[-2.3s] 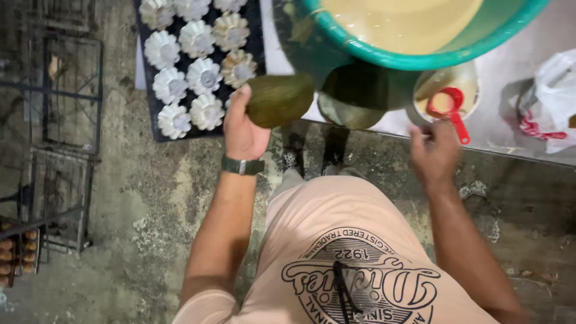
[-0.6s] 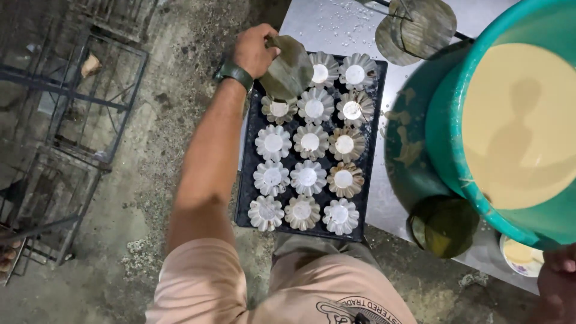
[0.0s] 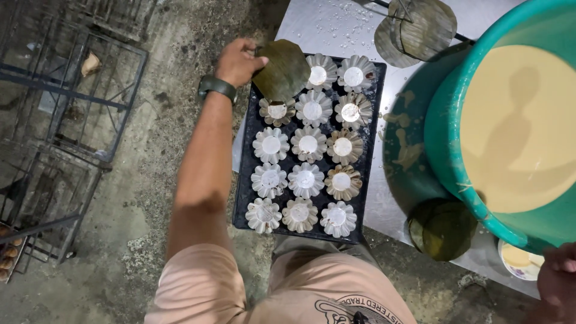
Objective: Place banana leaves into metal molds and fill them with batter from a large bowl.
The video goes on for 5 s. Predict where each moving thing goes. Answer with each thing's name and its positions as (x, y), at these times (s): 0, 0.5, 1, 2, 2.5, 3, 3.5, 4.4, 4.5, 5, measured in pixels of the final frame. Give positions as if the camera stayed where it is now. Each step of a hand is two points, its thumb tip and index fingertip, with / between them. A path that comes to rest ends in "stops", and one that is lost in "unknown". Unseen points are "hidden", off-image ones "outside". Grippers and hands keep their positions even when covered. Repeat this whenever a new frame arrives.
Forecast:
red plastic measuring scoop: hidden hidden hidden (573, 190) (569, 204) (484, 272) (511, 267) stops
left hand: (264, 61)/(255, 47) (265, 21)/(263, 13) (275, 101)/(285, 92) (284, 80)/(290, 68) (280, 79)/(277, 75) (283, 69)/(287, 66) (290, 82)/(291, 75) (279, 88)/(284, 77) (279, 89)/(285, 77) (278, 91)/(287, 82)
right hand: outside (575, 258)/(574, 271) outside outside (572, 260)/(565, 264) (487, 304)/(481, 301) (478, 280)/(476, 282) (290, 59)/(287, 42) (288, 57)/(288, 39) (353, 157)/(357, 145)

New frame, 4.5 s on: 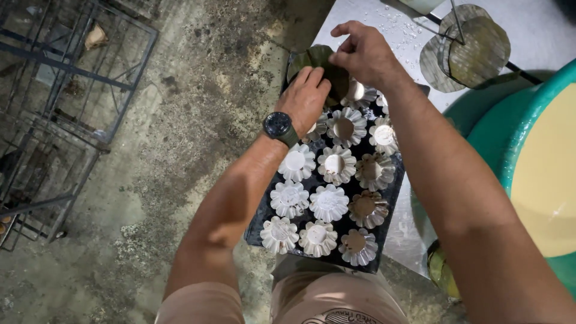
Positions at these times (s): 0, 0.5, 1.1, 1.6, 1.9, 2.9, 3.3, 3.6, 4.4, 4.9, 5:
red plastic measuring scoop: (541, 314) (541, 314) (541, 314) (524, 291) outside (516, 153) (505, 151) (531, 181) (529, 168) (439, 132) (377, 110)
round green banana leaf piece: (319, 70) (322, 77) (329, 82) (327, 97) (327, 93) (302, 99) (295, 103) (298, 104) (298, 110) (320, 105) (320, 106)
left hand: (317, 96)/(325, 83) (314, 98)/(327, 87) (320, 83)/(320, 69) (292, 93)/(306, 87) (293, 92)/(309, 87) (275, 105)/(284, 98) (274, 104)/(279, 98) (277, 103)/(281, 94) (286, 112)/(284, 106) (324, 119)/(313, 76) (322, 121)/(311, 68)
right hand: (332, 59)/(334, 36) (408, 200)/(412, 185) outside (490, 287)/(485, 287) (530, 311)/(522, 314) (520, 170)/(516, 153) (520, 163)/(508, 145) (533, 191)/(527, 173) (523, 174)/(514, 176) (459, 147)/(452, 146) (404, 126)/(397, 125)

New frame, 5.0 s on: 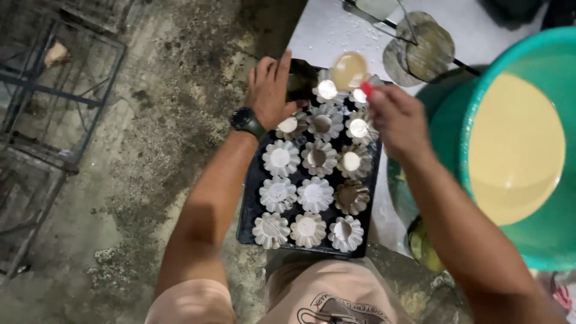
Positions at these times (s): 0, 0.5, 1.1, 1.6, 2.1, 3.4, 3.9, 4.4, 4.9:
red plastic measuring scoop: (352, 74) (302, 66) (306, 58) (306, 59) (300, 73) hidden hidden hidden (542, 157)
round green banana leaf piece: hidden hidden hidden hidden hidden hidden (416, 222) (412, 237) (364, 188)
left hand: (301, 105)/(288, 53) (288, 118)/(255, 57) (305, 111)/(278, 54) (306, 106)/(271, 52) (189, 191)/(179, 188) (322, 274)/(316, 270) (403, 259)/(424, 237) (408, 224)/(408, 212) (360, 172)/(367, 163)
right hand: (376, 95)/(369, 95) (332, 90)/(325, 81) (345, 90)/(333, 74) (344, 89)/(330, 74) (334, 98)/(325, 88) (377, 84)/(374, 98) unknown

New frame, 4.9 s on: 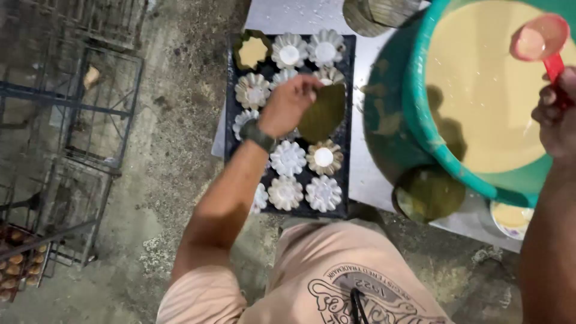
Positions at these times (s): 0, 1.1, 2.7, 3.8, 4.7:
red plastic measuring scoop: (543, 43) (539, 49) hidden (548, 197) (550, 175)
round green banana leaf piece: (322, 112) (289, 39) (300, 42) (301, 57) (317, 63)
left hand: (313, 95)/(320, 86) (288, 74)/(298, 51) (293, 52)/(302, 40) (296, 53)/(301, 43) (304, 59)/(305, 47)
right hand: (566, 81)/(554, 90) (553, 112)/(554, 88) unknown

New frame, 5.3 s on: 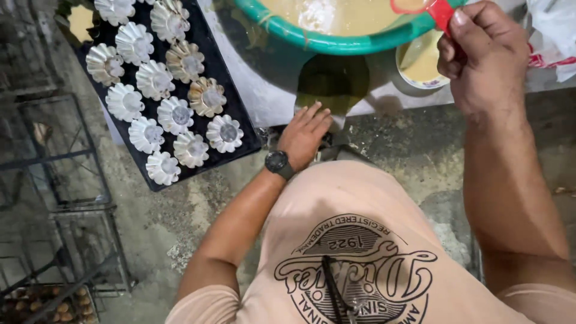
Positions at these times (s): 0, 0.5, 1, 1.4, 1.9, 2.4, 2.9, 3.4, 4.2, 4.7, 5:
red plastic measuring scoop: (423, 5) (420, 22) (427, 24) (433, 23) (472, 35) (432, 71) (427, 76) stops
left hand: (320, 134)/(328, 116) (350, 125)/(333, 106) (335, 117)/(330, 109) (334, 113)/(327, 113) (341, 124)/(327, 110) (333, 113)/(324, 109) (324, 111)/(319, 102) (316, 108)/(319, 98) (324, 109)/(319, 107) (323, 112)/(321, 108) (327, 123)/(325, 112)
right hand: (461, 18)/(461, 36) (451, 21)/(443, 38) (459, 22)/(452, 42) (458, 18)/(455, 35) (500, 57)/(493, 65) (455, 91)/(478, 79) (381, 107)/(385, 98) (342, 111)/(337, 96) (339, 122)/(334, 108) (342, 123)/(336, 111) (344, 117)/(338, 110)

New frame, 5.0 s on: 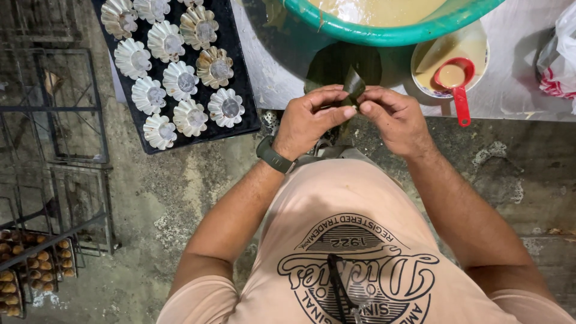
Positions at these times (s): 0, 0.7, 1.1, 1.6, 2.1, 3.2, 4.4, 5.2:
round green banana leaf piece: (352, 93) (347, 101) (346, 103) (345, 104) (343, 105) (339, 105) (259, 94) outside
left hand: (346, 110)/(345, 99) (347, 116)/(346, 103) (347, 116)/(348, 103) (346, 111)/(348, 108) (346, 110)/(348, 109) (341, 108)/(343, 108) (224, 87)/(228, 88) outside
right hand: (365, 107)/(359, 100) (359, 104)/(359, 95) (360, 104)/(360, 96) (360, 104)/(360, 95) (359, 105)/(358, 98) (354, 106)/(350, 100) (272, 95)/(277, 53) (323, 78)/(327, 78)

